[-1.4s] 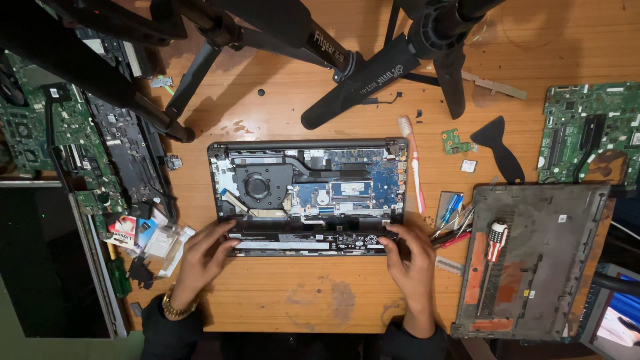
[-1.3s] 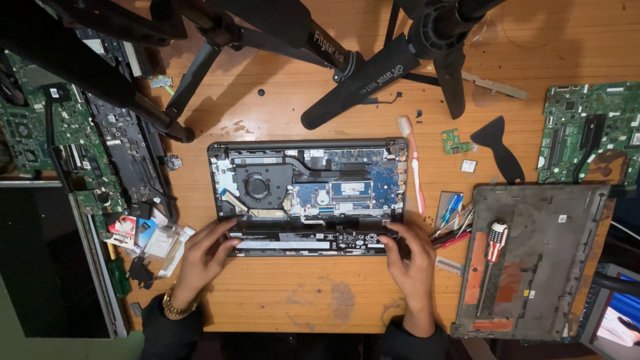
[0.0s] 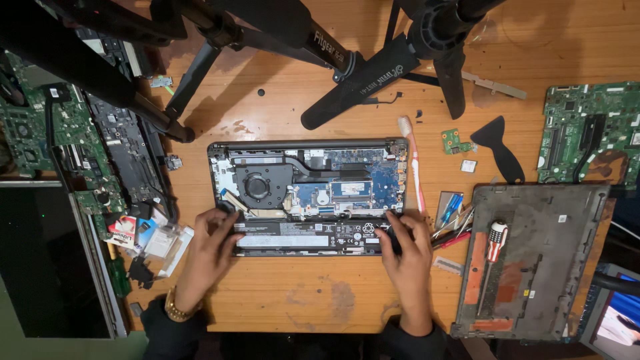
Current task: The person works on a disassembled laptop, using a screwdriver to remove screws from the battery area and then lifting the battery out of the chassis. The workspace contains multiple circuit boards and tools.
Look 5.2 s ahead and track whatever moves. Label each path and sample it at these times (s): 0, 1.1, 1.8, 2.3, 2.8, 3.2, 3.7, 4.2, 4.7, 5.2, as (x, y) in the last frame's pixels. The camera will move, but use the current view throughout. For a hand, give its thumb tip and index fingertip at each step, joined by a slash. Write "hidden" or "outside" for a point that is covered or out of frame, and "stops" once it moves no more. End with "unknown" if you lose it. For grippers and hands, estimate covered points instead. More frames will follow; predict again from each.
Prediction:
screwdriver with stars-and-stripes handle: (493, 256) (493, 256) (511, 264) (524, 312) (526, 313) (525, 313) (488, 308) (460, 288) (455, 292) (453, 289)
left hand: (239, 238)/(237, 214) (278, 259)/(278, 242) (280, 260)/(280, 246) (404, 250)/(408, 243) (422, 230)/(420, 224) (425, 228)/(424, 222) (369, 246)/(371, 241) (365, 242)/(367, 242) stops
right hand: (378, 231)/(389, 213) (485, 248)/(490, 245) (502, 271)/(512, 269) (519, 309)/(519, 303) (527, 322)/(523, 307) (528, 321)/(520, 305) (482, 309)/(481, 297) (449, 288)/(439, 272) (444, 293)/(433, 275) (429, 284)/(423, 269)

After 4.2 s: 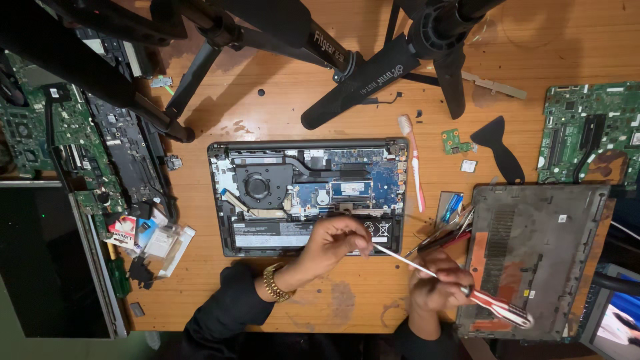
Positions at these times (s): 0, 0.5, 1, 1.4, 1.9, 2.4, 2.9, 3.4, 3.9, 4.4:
screwdriver with stars-and-stripes handle: (460, 288) (455, 293) (453, 290) (465, 283) (451, 283) (438, 272) (417, 263) (418, 259) (434, 256) (422, 264)
left hand: (365, 242)/(368, 242) (364, 243)/(366, 242) (366, 240)/(367, 243) (374, 252)/(375, 249) (370, 270)/(366, 255) (371, 268)/(367, 254) (372, 267)/(363, 254) (372, 263)/(367, 254) (391, 234)/(399, 227) (396, 234)/(401, 232)
right hand: (449, 289)/(439, 273) (444, 293)/(433, 275) (429, 285)/(423, 269) (433, 282)/(418, 264) (415, 248)/(416, 245) (403, 234)/(408, 239) (398, 238)/(401, 233) (402, 244)/(411, 218) (391, 242)/(413, 235) (403, 250)/(416, 245)

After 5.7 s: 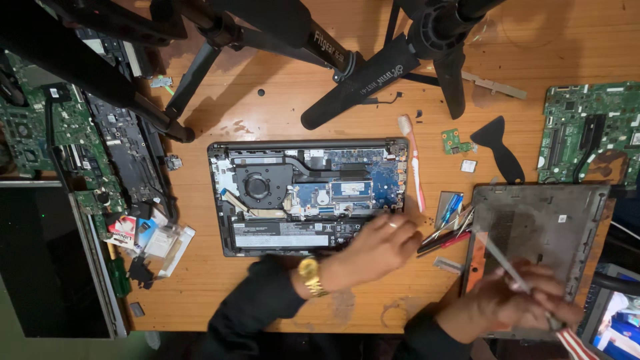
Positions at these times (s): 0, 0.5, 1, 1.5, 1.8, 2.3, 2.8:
screwdriver with stars-and-stripes handle: (544, 309) (544, 302) (532, 298) (451, 293) (451, 293) (448, 306) (465, 312)
left hand: (406, 245)/(414, 236) (428, 241)/(426, 234) (416, 257)/(417, 249) (346, 253)/(350, 249) (347, 255)/(350, 251) (348, 254)/(353, 256) (360, 253)/(370, 247)
right hand: (532, 301)/(539, 294) (532, 294)/(538, 280) (521, 291)/(513, 272) (430, 296)/(411, 273) (430, 295)/(410, 271) (417, 303)/(410, 282) (446, 311)/(431, 293)

